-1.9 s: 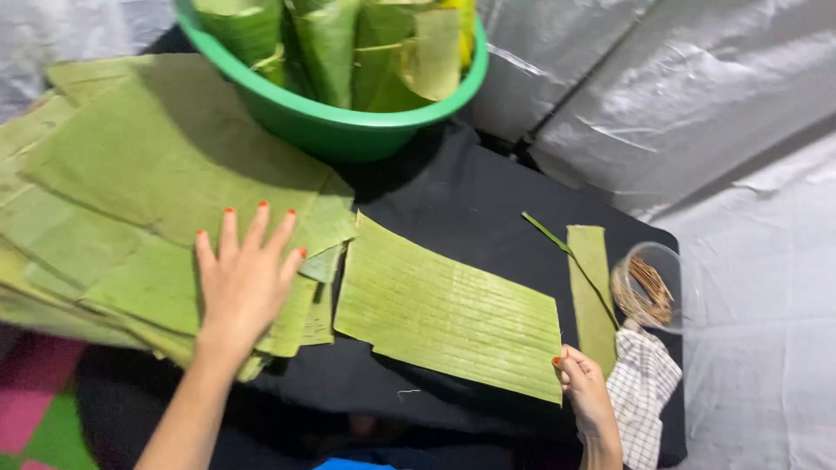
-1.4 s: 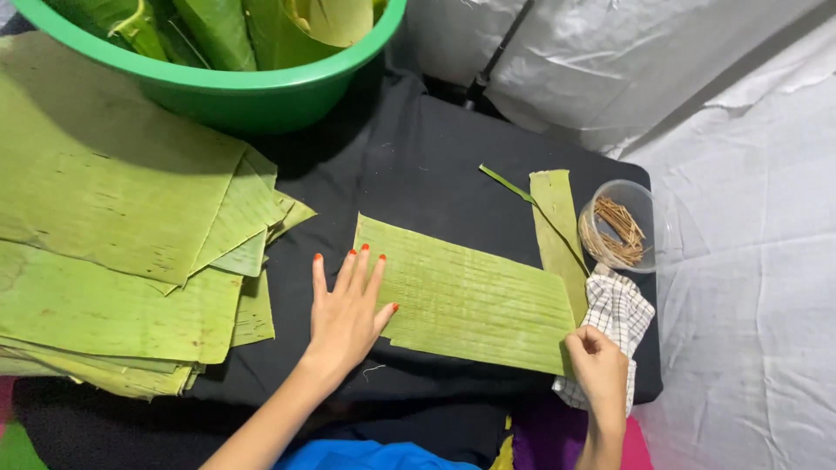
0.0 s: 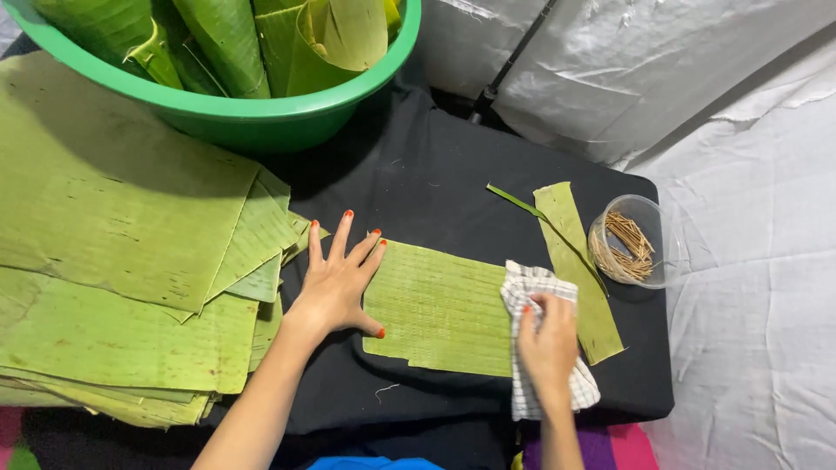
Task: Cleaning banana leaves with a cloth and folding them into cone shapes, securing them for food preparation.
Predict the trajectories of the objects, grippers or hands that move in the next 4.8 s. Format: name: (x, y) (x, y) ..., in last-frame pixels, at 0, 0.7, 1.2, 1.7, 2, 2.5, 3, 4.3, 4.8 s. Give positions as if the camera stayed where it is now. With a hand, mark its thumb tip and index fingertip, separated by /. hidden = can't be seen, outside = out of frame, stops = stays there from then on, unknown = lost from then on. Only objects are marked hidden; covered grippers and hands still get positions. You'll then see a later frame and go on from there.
long ribbed banana leaf piece: (460, 312) (449, 309) (474, 308) (464, 308) (474, 311) (463, 308) (470, 310) (499, 282) (477, 295)
white checkered cloth: (538, 326) (483, 315) (422, 321) (533, 336) (427, 329) (571, 343) (636, 377) stops
left hand: (378, 337)/(379, 243) (380, 335)/(376, 244) (377, 331)/(374, 244) (378, 334)/(372, 243) (374, 332)/(373, 243) (384, 330)/(375, 244) (388, 312)/(383, 235) (384, 266)/(373, 266) (382, 297)/(379, 307)
right hand: (529, 313)/(534, 297) (463, 288)/(472, 268) (378, 281)/(387, 258) (517, 297)/(530, 284) (375, 289)/(385, 264) (566, 297)/(574, 287) (561, 316)/(570, 304) (621, 323)/(626, 310) (564, 334)/(559, 319)

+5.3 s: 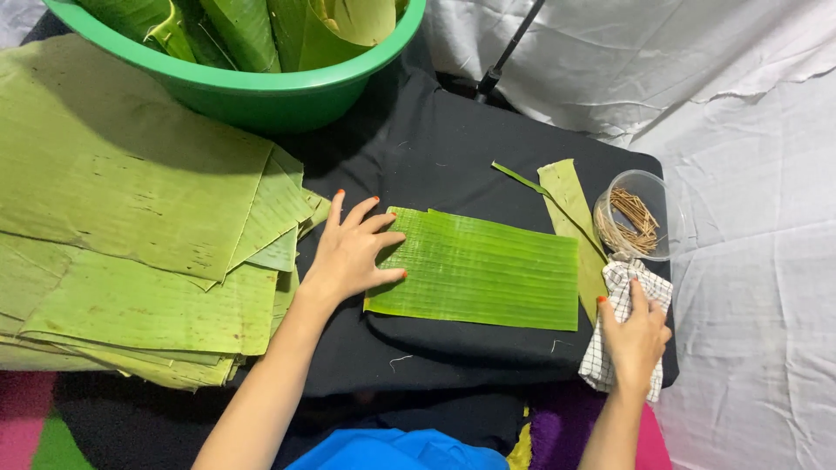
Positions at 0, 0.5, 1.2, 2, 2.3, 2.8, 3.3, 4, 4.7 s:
long ribbed banana leaf piece: (477, 269) (477, 264) (486, 266) (505, 272) (438, 266) (463, 267) (466, 266) (477, 270) (477, 275)
white checkered cloth: (630, 320) (618, 301) (422, 251) (453, 255) (464, 258) (497, 261) (501, 254) (650, 316) (698, 339)
left hand: (400, 272)/(399, 236) (398, 297)/(397, 218) (402, 298)/(392, 220) (403, 301)/(392, 222) (402, 301)/(391, 221) (404, 301)/(392, 221) (403, 301)/(392, 220) (401, 296)/(391, 212) (396, 255)/(389, 208)
right hand: (602, 304)/(636, 282) (646, 288)/(662, 264) (409, 243)/(414, 219) (446, 247)/(449, 225) (454, 248)/(457, 227) (488, 254)/(495, 233) (497, 256)/(501, 232) (610, 294)/(615, 281) (569, 282)/(575, 276)

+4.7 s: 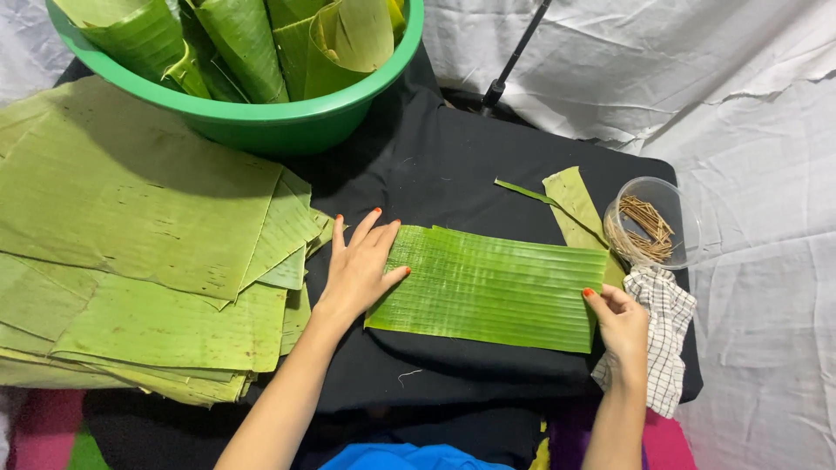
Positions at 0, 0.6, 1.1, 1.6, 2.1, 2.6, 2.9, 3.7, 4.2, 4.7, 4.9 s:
long ribbed banana leaf piece: (486, 287) (505, 288) (549, 295) (498, 277) (522, 293) (486, 274) (482, 312) (469, 312) (510, 281) (466, 295) (449, 295)
left hand: (404, 270)/(395, 224) (405, 274)/(395, 234) (416, 257)/(421, 247) (391, 282)/(398, 278) (440, 282)/(436, 286) (464, 261)/(457, 275) (467, 274)/(464, 288) (475, 273)/(458, 288) (423, 319)/(452, 266) (452, 261)/(438, 287) (448, 255)/(438, 283)
right hand: (583, 291)/(589, 284) (612, 295)/(611, 289) (670, 303)/(672, 294) (612, 304)/(602, 288) (608, 319)/(606, 289) (480, 344)/(484, 308) (469, 348)/(499, 260) (482, 351)/(486, 283) (518, 336)/(513, 290) (446, 355)/(499, 257) (436, 360)/(480, 261)

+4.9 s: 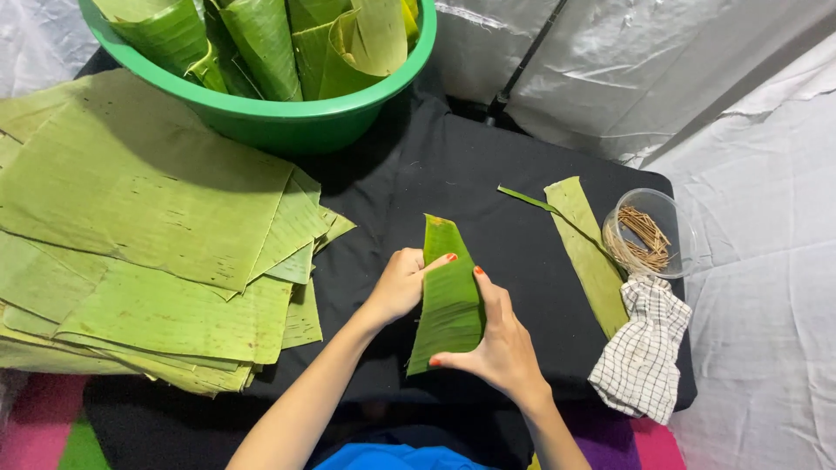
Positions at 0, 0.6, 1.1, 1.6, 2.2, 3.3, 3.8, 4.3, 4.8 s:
long ribbed banana leaf piece: (448, 300) (460, 277) (486, 272) (482, 270) (479, 269) (510, 268) (591, 264) (598, 255) (598, 250)
left hand: (449, 260)/(438, 288) (451, 275)/(455, 279) (462, 296)/(474, 296) (462, 289)/(463, 303) (463, 302)/(465, 305) (505, 298)/(509, 295) (577, 276)/(583, 275) (577, 257)/(580, 252) (578, 257)/(585, 252)
right hand: (434, 364)/(480, 268) (448, 326)/(490, 259) (469, 326)/(480, 294) (466, 327)/(480, 297) (467, 329)/(483, 300) (489, 328)/(512, 280) (583, 320)/(594, 275) (658, 241)/(656, 236) (640, 249)/(637, 248)

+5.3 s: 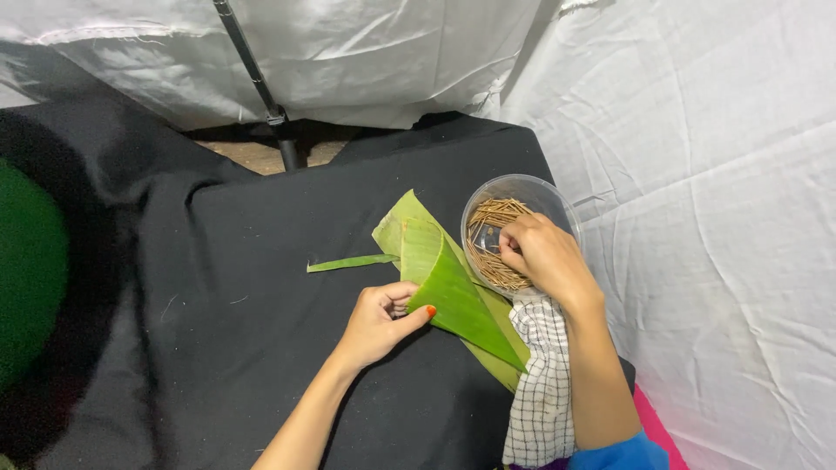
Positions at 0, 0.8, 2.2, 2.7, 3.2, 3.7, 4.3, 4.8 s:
long ribbed banana leaf piece: (451, 294) (450, 292) (246, 438) (210, 460) (203, 457) (215, 454) (206, 452) (184, 425)
left hand: (429, 315)/(436, 300) (430, 315)/(435, 304) outside/(250, 457) outside/(241, 458) outside/(234, 463) outside outside outside
right hand: (504, 251)/(512, 252) (503, 251)/(507, 253) outside outside outside (265, 458)/(261, 456) outside/(255, 447) outside/(239, 419)

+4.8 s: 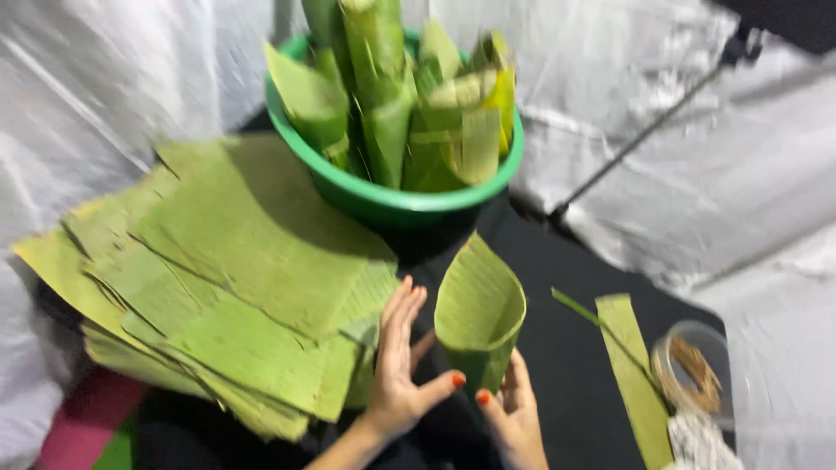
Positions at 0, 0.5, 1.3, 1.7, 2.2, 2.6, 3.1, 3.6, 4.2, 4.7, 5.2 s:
long ribbed banana leaf piece: (479, 320) (424, 216) (329, 56) (319, 94) (314, 84) (314, 84) (314, 84) (314, 84) (314, 84) hidden hidden
white checkered cloth: (700, 446) (700, 446) (700, 446) (700, 446) (700, 446) (700, 446) (700, 446) (700, 446) (700, 446) (700, 446) outside
wide banana leaf piece with dark marks: (261, 242) (261, 242) (261, 242) (261, 242) (261, 242) (281, 238) (289, 268) (346, 303) (498, 380) (530, 406) (536, 412)
left hand: (463, 378)/(421, 293) (403, 280)/(372, 212) (324, 119)/(293, 58) (323, 142)/(309, 112) (206, 202)/(181, 165) (202, 244)/(171, 211) (205, 304)/(178, 264) (244, 298)/(233, 288) (412, 350)/(404, 338) (448, 385)/(438, 380) (473, 339)/(488, 313)
right hand: (475, 395)/(497, 342) (410, 282)/(466, 211) (334, 121)/(359, 42) (337, 140)/(346, 89) (369, 229)/(361, 214) (365, 276)/(383, 249) (393, 287)/(407, 253) (447, 321)/(453, 295) (588, 432)/(598, 400) (613, 468)/(621, 447) outside

